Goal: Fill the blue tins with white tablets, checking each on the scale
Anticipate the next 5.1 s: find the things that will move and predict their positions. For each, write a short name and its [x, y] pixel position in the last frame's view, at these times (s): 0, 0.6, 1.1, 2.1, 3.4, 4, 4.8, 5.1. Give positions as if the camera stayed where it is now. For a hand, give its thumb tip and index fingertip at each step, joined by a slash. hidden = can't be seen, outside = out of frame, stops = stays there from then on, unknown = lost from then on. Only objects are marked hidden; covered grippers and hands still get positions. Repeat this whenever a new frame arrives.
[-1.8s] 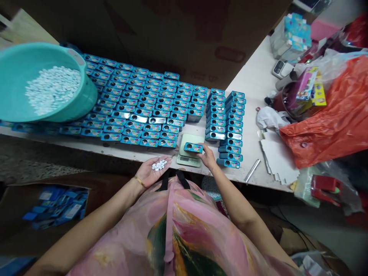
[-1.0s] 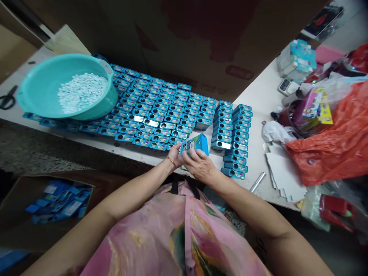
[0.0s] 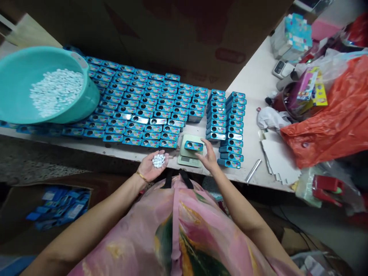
handful of white tablets: [159, 160] [155, 173] [158, 170] [165, 161] [172, 166] [160, 160] [152, 169] [164, 162]
left hand: [160, 154]/[162, 151] [160, 165]/[163, 163] [164, 162]/[166, 160] [166, 155]/[171, 151] [175, 161]/[179, 158] [163, 155]/[170, 150] [154, 164]/[160, 158] [165, 155]/[170, 153]
right hand: [197, 153]/[199, 143] [163, 170]/[161, 170] [165, 170]/[164, 170] [197, 145]/[192, 143] [179, 162]/[177, 160] [200, 143]/[199, 141] [193, 145]/[191, 143] [182, 155]/[181, 142]

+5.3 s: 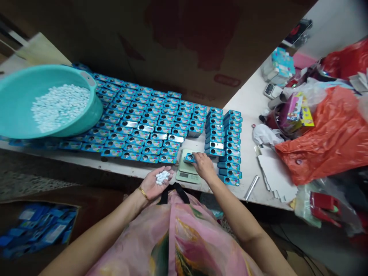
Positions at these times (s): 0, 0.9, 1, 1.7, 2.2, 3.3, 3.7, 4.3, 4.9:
blue tin: [193, 159] [195, 136] stops
blue tin: [215, 152] [215, 152] [214, 153] [193, 164] stops
handful of white tablets: [162, 177] [158, 181] [158, 182] [158, 189] [160, 179] [158, 174] [156, 191] [166, 181] [166, 179]
left hand: [165, 169]/[168, 167] [162, 174]/[165, 172] [162, 175]/[165, 173] [163, 178]/[169, 176] [165, 172]/[168, 169] [160, 167]/[165, 163] [162, 179]/[169, 176] [168, 174]/[171, 172] [168, 172]/[174, 169]
right hand: [193, 162]/[192, 151] [215, 155]/[214, 156] [215, 157]/[214, 157] [166, 191]/[162, 187] [167, 181]/[164, 180] [191, 166]/[186, 164] [164, 190]/[159, 187] [174, 178]/[171, 176] [187, 171]/[183, 168]

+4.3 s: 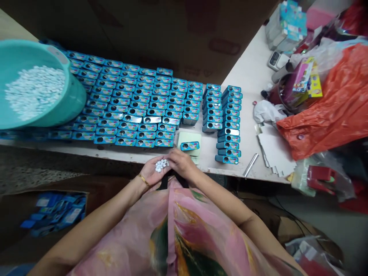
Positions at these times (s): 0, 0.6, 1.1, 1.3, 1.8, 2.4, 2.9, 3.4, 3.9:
handful of white tablets: [162, 164] [162, 162] [153, 169] [158, 168] [154, 176] [161, 164] [155, 169] stops
left hand: [163, 157]/[167, 155] [163, 155]/[169, 152] [154, 162]/[161, 157] [158, 162]/[164, 158] [159, 165]/[164, 164] [164, 156]/[172, 153] [158, 161]/[165, 157] [156, 162]/[163, 157] [156, 163]/[163, 158]
right hand: [170, 160]/[166, 159] [183, 153]/[178, 150] [189, 153]/[183, 149] [177, 161]/[172, 157] [163, 173]/[159, 173] [186, 150]/[182, 150] [205, 143]/[203, 140] [206, 146]/[202, 144] [192, 146]/[186, 144]

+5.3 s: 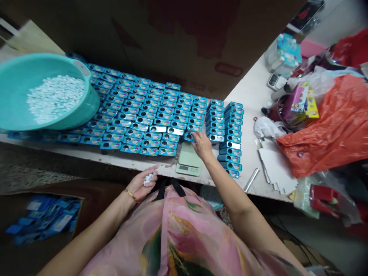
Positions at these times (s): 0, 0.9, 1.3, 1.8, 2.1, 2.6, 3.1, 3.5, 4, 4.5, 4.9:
blue tin: [216, 138] [215, 137] [216, 141] [214, 147] [208, 164] [210, 163] stops
handful of white tablets: [148, 179] [162, 176] [167, 175] [166, 178] [161, 174] [167, 173] [169, 179] [172, 185] [191, 182] [188, 175] [180, 183]
pale green digital scale: [190, 159] [204, 160] [206, 167] stops
left hand: [154, 171]/[158, 166] [191, 164]/[189, 156] [175, 169]/[175, 164] [174, 172]/[175, 166] [168, 168]/[169, 162] [173, 168]/[176, 162] [173, 172]/[178, 172] [178, 177]/[182, 178] [194, 174]/[198, 175] [192, 170]/[198, 167] [185, 173]/[191, 173]
right hand: [193, 143]/[191, 134] [215, 140]/[212, 139] [218, 146]/[213, 146] [219, 150]/[214, 151] [209, 168]/[206, 169] [209, 164]/[205, 161] [190, 187]/[186, 179] [179, 190]/[178, 187] [195, 182]/[193, 180] [210, 163]/[207, 160] [187, 186]/[182, 178]

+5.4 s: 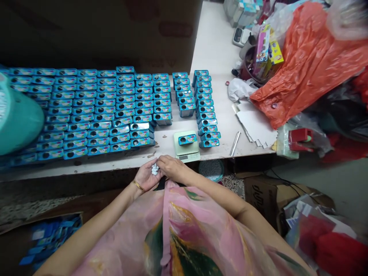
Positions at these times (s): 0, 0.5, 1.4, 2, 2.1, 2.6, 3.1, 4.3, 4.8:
blue tin: [187, 140] [187, 140] [187, 140] [186, 140] [187, 140] [178, 135] [160, 126] stops
blue tin: [187, 107] [187, 107] [187, 107] [187, 107] [187, 107] [187, 107] [186, 110] [183, 140] [183, 140]
handful of white tablets: [155, 169] [162, 159] [162, 159] [155, 166] [154, 166] [143, 169] [130, 171] [146, 179] [147, 179]
left hand: [158, 160]/[161, 159] [165, 151]/[173, 148] [164, 153]/[171, 150] [158, 163]/[161, 156] [158, 163]/[161, 156] [146, 164]/[149, 157] [134, 167]/[136, 159] [154, 174]/[157, 165] [152, 175]/[156, 166]
right hand: [162, 169]/[158, 168] [185, 141]/[182, 140] [196, 138]/[192, 135] [192, 139]/[189, 138] [188, 140]/[184, 138] [180, 137]/[176, 129] [179, 114]/[178, 111] [155, 173]/[153, 173] [154, 176]/[151, 172]

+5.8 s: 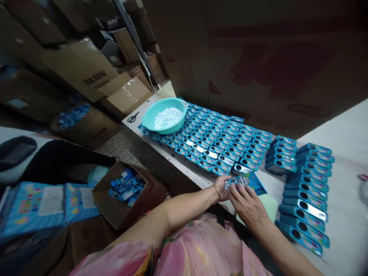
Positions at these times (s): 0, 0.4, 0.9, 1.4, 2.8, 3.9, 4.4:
blue tin: [247, 183] [251, 185] [272, 197] [274, 206] [275, 205] [268, 199] [270, 202]
handful of white tablets: [227, 185] [231, 184] [236, 183] [227, 192] [226, 203] [238, 190] [237, 190]
right hand: [238, 199]/[223, 192] [238, 196]/[230, 189] [276, 204]/[279, 194] [285, 215]/[297, 204] [233, 212]/[230, 207] [257, 207]/[249, 194] [274, 211]/[277, 200]

